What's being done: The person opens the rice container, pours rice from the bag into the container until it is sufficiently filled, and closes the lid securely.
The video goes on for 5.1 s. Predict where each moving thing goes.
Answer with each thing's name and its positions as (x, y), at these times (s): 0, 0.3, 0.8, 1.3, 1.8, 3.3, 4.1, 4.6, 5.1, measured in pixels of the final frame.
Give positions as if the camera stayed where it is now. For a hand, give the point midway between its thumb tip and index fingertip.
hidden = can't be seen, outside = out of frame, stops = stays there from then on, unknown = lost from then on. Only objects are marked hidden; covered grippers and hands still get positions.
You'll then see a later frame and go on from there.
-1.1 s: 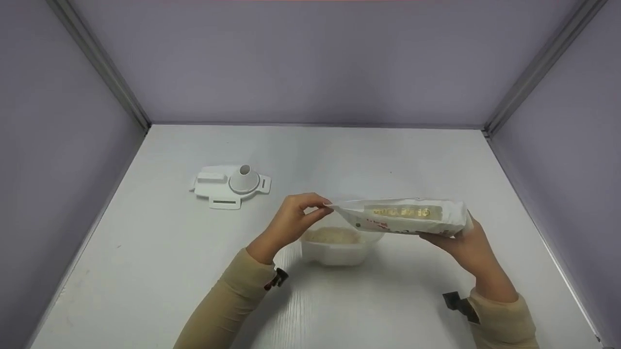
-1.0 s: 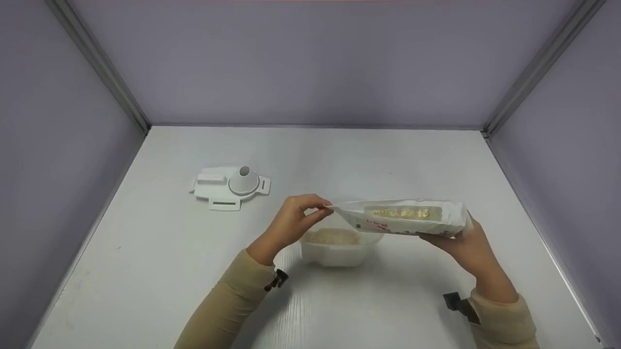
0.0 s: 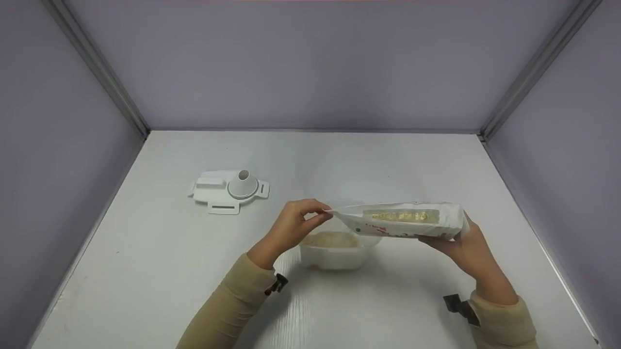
white rice bag: (400, 219) (400, 219) (399, 220) (399, 220) (399, 220) (413, 221) stops
right hand: (424, 223) (424, 223) (423, 223) (422, 223) (422, 223) (433, 226) (441, 224) stops

